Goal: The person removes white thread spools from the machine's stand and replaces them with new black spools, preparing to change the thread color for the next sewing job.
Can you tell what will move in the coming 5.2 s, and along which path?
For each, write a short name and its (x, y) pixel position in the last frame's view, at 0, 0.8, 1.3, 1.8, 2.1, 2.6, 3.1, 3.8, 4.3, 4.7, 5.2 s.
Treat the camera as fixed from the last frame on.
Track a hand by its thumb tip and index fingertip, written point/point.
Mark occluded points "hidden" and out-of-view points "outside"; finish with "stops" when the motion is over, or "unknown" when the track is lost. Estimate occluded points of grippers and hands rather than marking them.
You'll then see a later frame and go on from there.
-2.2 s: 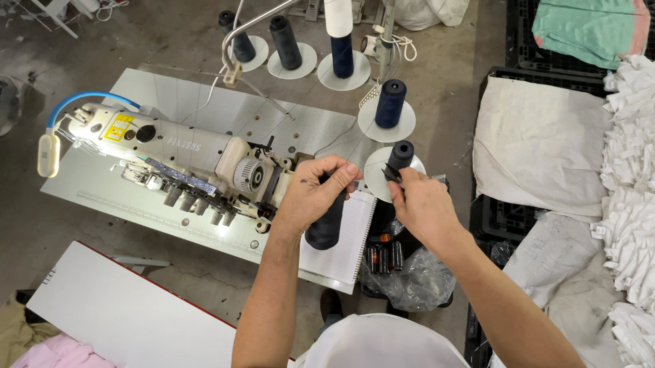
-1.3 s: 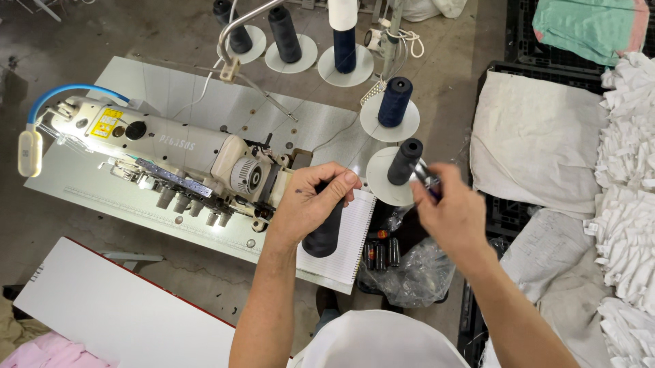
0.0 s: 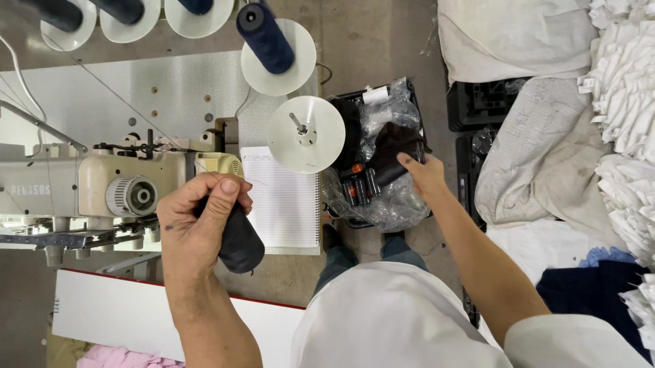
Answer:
full black thread spool: (233, 235) (255, 232) (252, 245) (237, 189) (245, 186) (248, 191) (243, 193) (236, 210) (214, 198) (268, 108) (283, 128)
thread snips: hidden (399, 80) (326, 162) (305, 187) (312, 173) (309, 186) (329, 157) (337, 146) (394, 229) (436, 213) (420, 195)
left hand: (234, 184)/(249, 196) (273, 179)/(285, 188) (216, 174)/(256, 153) (162, 174)/(219, 145) (241, 209)/(239, 161) (252, 214)/(215, 159) (252, 218)/(209, 161) (243, 242)/(225, 171) (254, 223)/(214, 178) (295, 144)/(264, 89) (309, 161)/(265, 105)
right hand: (400, 159)/(412, 174) (358, 104)/(324, 82) (289, 197)/(279, 192) (262, 226)/(271, 185) (272, 195)/(276, 173) (284, 188)/(270, 188) (296, 180)/(290, 181) (304, 180)/(297, 172) (337, 250)/(329, 254) (367, 230)/(365, 234) (365, 215)/(364, 221)

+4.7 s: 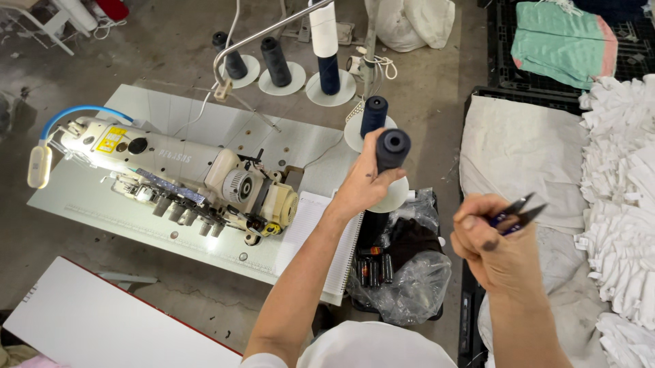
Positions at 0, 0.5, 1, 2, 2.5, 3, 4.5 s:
full black thread spool: (391, 151) (385, 171) (410, 178) stops
thread snips: (515, 216) (495, 217) (545, 238) (551, 245) (608, 228) (538, 205) (527, 136)
left hand: (402, 177)/(392, 141) (395, 198)/(379, 153) (423, 223)/(435, 224) (478, 200)/(487, 215) (473, 198)/(487, 209) (470, 197)/(486, 200) (443, 151)/(481, 122)
right hand: (461, 227)/(461, 226) (450, 227)/(450, 229) (496, 245)/(494, 243) (502, 253)/(498, 249) (562, 219)/(545, 195) (486, 204)/(484, 204) (475, 133)/(469, 144)

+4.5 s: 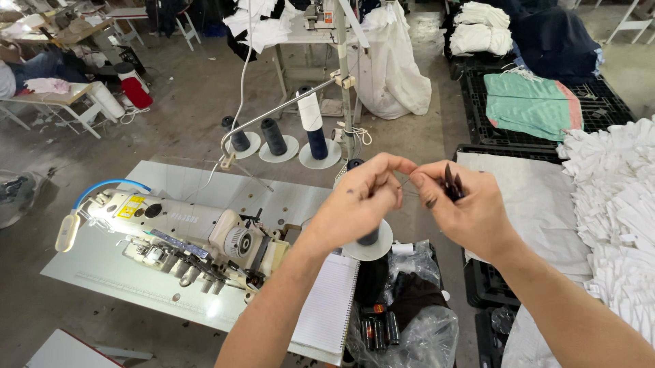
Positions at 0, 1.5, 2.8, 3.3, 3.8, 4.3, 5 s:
thread snips: (452, 185) (492, 177) (479, 187) (513, 186) (524, 187) (538, 179) (541, 169)
left hand: (392, 200)/(417, 177) (397, 187)/(404, 194) (414, 188)/(432, 192) (403, 189)/(405, 169) (399, 185)/(402, 170) (393, 175)/(402, 165) (401, 186)/(399, 178)
right hand: (415, 185)/(412, 193) (444, 192)/(454, 205) (444, 207)/(433, 210) (479, 210)/(467, 215) (493, 208)/(479, 213) (506, 209)/(490, 208) (510, 196)/(501, 195)

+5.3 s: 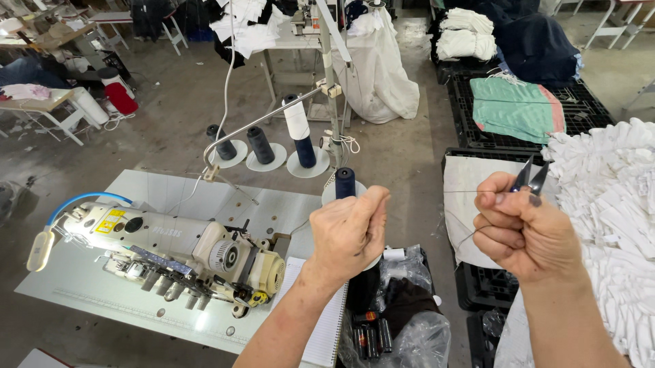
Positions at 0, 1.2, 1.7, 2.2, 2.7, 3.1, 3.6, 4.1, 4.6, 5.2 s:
thread snips: (528, 181) (536, 197) (525, 196) (583, 139) (535, 153) (529, 155) (538, 149) (539, 158) (543, 157) (493, 165)
left hand: (378, 204)/(386, 204) (370, 147)/(379, 157) (443, 239)/(377, 161) (416, 170)/(428, 168) (391, 181)/(399, 151) (393, 171)/(413, 151) (423, 192)/(433, 168) (415, 179)/(421, 180) (411, 168)/(411, 170) (401, 169)/(406, 165)
right hand: (495, 208)/(490, 207) (494, 222)/(491, 227) (489, 221)/(481, 228) (537, 171)/(529, 170) (488, 187)/(487, 187) (482, 183)/(481, 185) (492, 179)/(490, 173) (487, 185)/(481, 185) (493, 183)/(486, 184) (445, 184)/(433, 190)

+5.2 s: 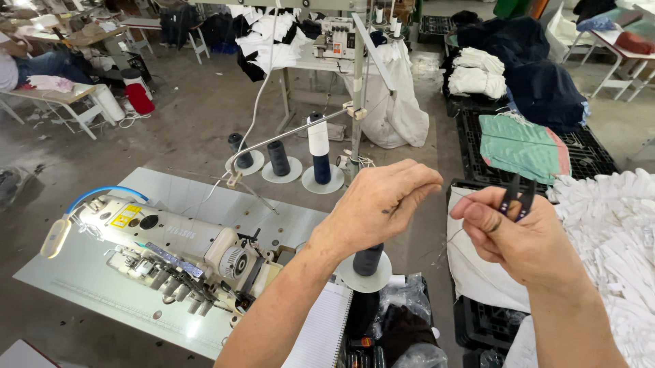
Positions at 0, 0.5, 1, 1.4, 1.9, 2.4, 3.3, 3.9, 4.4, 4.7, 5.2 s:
thread snips: (517, 198) (518, 196) (504, 196) (499, 209) (524, 176) (521, 180) (443, 170) (459, 170) (441, 175) (468, 174) (478, 187)
left hand: (433, 192)/(438, 190) (407, 186)/(425, 180) (421, 180)/(440, 176) (430, 178)/(450, 189) (446, 188)/(458, 176) (433, 175)/(434, 174) (437, 167)/(438, 164) (432, 171)/(434, 169) (433, 179)/(437, 176) (431, 181)/(435, 178) (431, 189)/(438, 186)
right hand: (469, 211)/(456, 217) (484, 210)/(455, 212) (465, 207)/(454, 213) (454, 207)/(448, 222) (485, 187)/(475, 191) (486, 188)/(470, 192) (446, 188)/(438, 182) (459, 181)/(444, 184) (447, 185)/(430, 191) (467, 181)/(447, 184) (442, 186)/(445, 188)

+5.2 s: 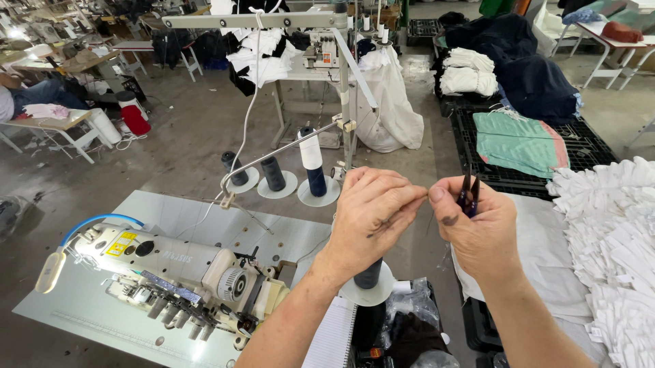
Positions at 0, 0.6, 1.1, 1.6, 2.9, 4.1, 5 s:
thread snips: (469, 195) (432, 194) (421, 196) (423, 196) (469, 205) (474, 231) (480, 228)
left hand: (420, 202)/(426, 199) (410, 193)/(411, 194) (414, 201)/(412, 202) (415, 203)/(415, 201) (396, 184)/(398, 182) (400, 186)/(405, 186) (367, 175)/(376, 174)
right hand: (433, 197)/(436, 198) (434, 209)/(420, 205) (428, 210)/(416, 207) (432, 210)/(419, 211) (434, 205)/(422, 211) (437, 231)/(423, 236) (448, 238)/(440, 232)

